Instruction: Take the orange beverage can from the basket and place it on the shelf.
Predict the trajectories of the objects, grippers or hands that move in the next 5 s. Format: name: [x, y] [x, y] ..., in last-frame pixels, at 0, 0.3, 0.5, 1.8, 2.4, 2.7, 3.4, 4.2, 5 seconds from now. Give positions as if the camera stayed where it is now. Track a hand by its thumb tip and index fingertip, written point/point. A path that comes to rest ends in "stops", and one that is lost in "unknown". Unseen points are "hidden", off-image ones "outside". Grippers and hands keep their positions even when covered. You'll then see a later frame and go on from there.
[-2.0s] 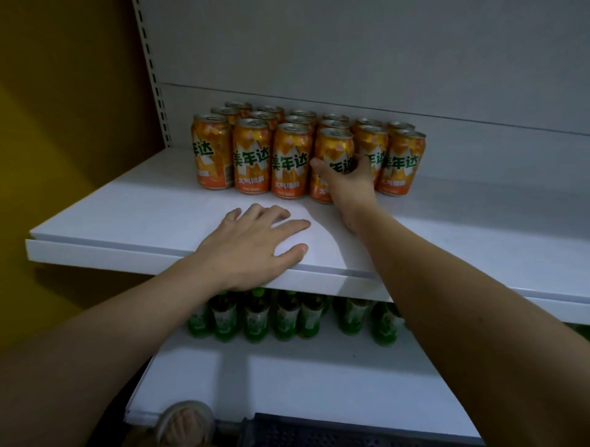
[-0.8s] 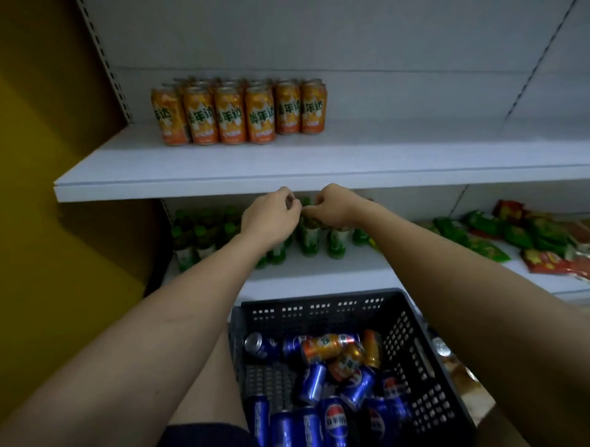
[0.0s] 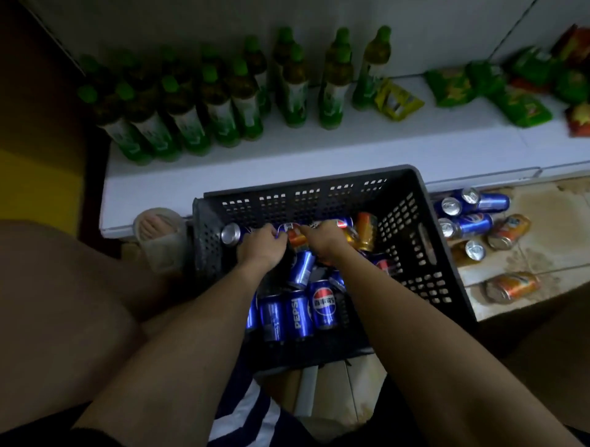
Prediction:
orange Mirinda can: [302, 234] [309, 232] [309, 232] [331, 131] outside outside outside stops
left hand: [282, 230]/[276, 236] [277, 236]/[275, 240] [279, 234]/[276, 236] [254, 102]/[253, 87] outside outside outside outside [287, 176]/[281, 183]
right hand: [299, 228]/[310, 241] [296, 223]/[298, 241] [296, 220]/[287, 231] [297, 125]/[334, 109] outside outside outside outside [316, 201]/[328, 202]

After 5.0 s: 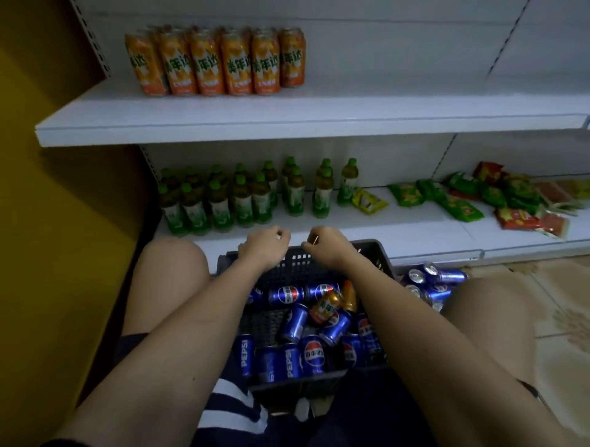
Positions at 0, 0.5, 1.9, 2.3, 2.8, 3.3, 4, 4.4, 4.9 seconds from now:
orange Mirinda can: [325, 307] [325, 307] [328, 287] [325, 257] [329, 147] [312, 74] [293, 64] stops
left hand: [286, 229]/[282, 237] [295, 302]/[290, 315] [309, 285]/[306, 288] [301, 233]/[300, 235] [271, 125]/[271, 114] [270, 123]/[266, 102] [269, 120]/[267, 98] [269, 120]/[267, 99] [270, 122]/[268, 104]
right hand: [302, 244]/[310, 246] [325, 315]/[327, 317] [319, 280]/[336, 282] [318, 244]/[325, 243] [315, 129]/[326, 133] [292, 55]/[319, 60] [279, 52]/[301, 54] [279, 55]/[303, 55] [286, 80]/[301, 80]

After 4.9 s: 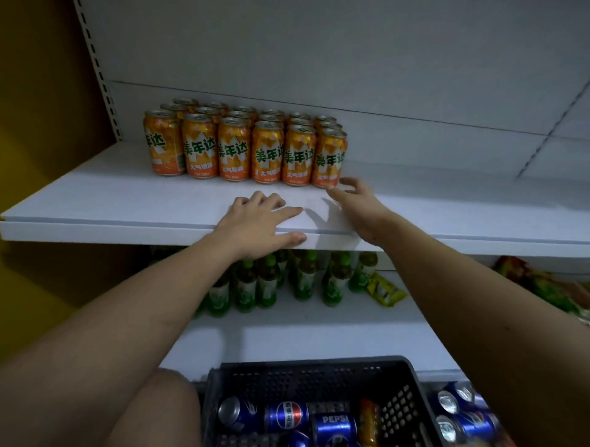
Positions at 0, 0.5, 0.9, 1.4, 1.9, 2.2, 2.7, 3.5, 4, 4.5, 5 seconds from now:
orange Mirinda can: [369, 421] [369, 421] [369, 421] [369, 421] [369, 421] [367, 416] [370, 429] [300, 308] [191, 180] [150, 165] [149, 157]
left hand: [303, 233]/[300, 205] [327, 285]/[323, 276] [335, 376]/[328, 387] [341, 443]/outside [356, 422]/[355, 428] [355, 420]/[352, 422] [332, 417]/[329, 420] [239, 278]/[243, 270] [130, 200]/[127, 194] [121, 200]/[125, 199] [126, 200]/[125, 192]
right hand: [325, 185]/[338, 181] [358, 298]/[363, 298] [352, 404]/[355, 401] outside [363, 435]/[368, 441] [360, 424]/[372, 433] [361, 435]/[383, 422] [289, 270]/[305, 266] [145, 124]/[182, 140] [116, 125]/[172, 125] [138, 182]/[170, 162]

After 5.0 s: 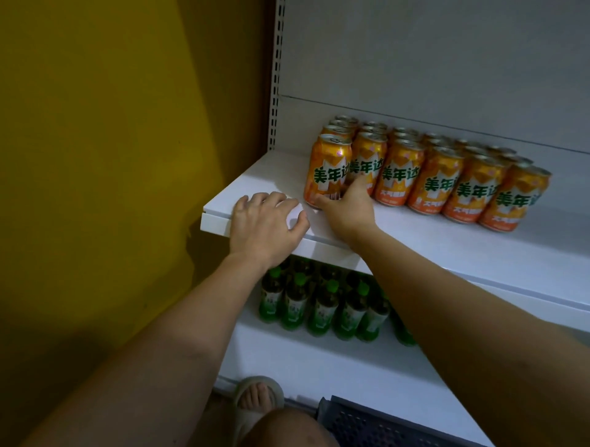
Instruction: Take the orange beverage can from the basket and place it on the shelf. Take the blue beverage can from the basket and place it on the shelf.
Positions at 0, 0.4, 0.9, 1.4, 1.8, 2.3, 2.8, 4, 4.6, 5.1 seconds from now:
blue Pepsi can: outside outside outside outside outside outside outside outside outside [571, 190]
left hand: [302, 212]/[292, 201] [301, 212]/[293, 202] [343, 261]/[323, 248] outside outside outside outside outside outside/[574, 250] outside/[586, 253]
right hand: [312, 195]/[340, 178] [317, 193]/[348, 178] [412, 276]/[410, 284] outside outside outside outside outside outside [548, 186]/[560, 178]

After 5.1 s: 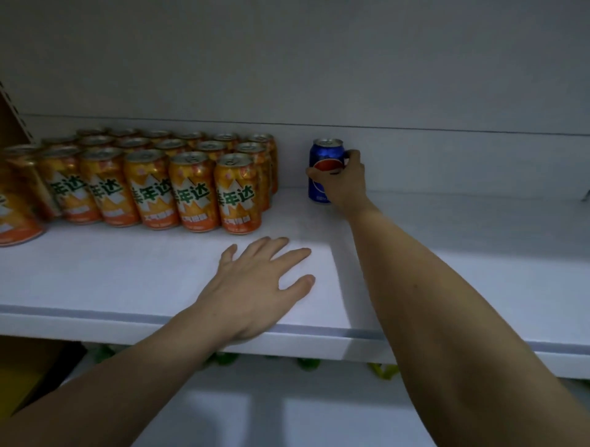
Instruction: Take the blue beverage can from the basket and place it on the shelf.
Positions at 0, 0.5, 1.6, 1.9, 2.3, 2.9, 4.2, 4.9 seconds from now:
blue Pepsi can: outside outside outside outside outside outside outside [490, 389]
left hand: [310, 273]/[309, 243] [312, 276]/[311, 244] outside outside outside outside outside [340, 305]/[324, 283]
right hand: [302, 170]/[335, 158] [305, 175]/[336, 165] outside outside outside outside outside [424, 348]/[442, 297]

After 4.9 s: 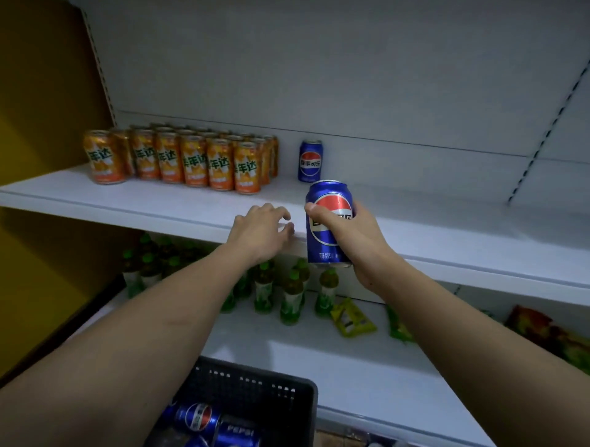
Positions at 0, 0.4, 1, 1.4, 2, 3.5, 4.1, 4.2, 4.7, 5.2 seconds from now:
blue Pepsi can: [329, 223] [341, 180] [333, 165] stops
blue Pepsi can: outside outside outside outside outside outside outside outside [249, 438] [322, 258]
left hand: [291, 222]/[288, 215] [306, 209]/[300, 201] [304, 210]/[301, 200] [304, 209]/[301, 200] [296, 209]/[289, 206] outside outside outside [218, 418]/[217, 423] [270, 243]/[260, 233]
right hand: [306, 207]/[326, 198] [333, 165]/[344, 166] [324, 160]/[343, 151] [326, 172]/[343, 163] [311, 209]/[323, 214] outside outside outside outside/[263, 414] [292, 244]/[325, 237]

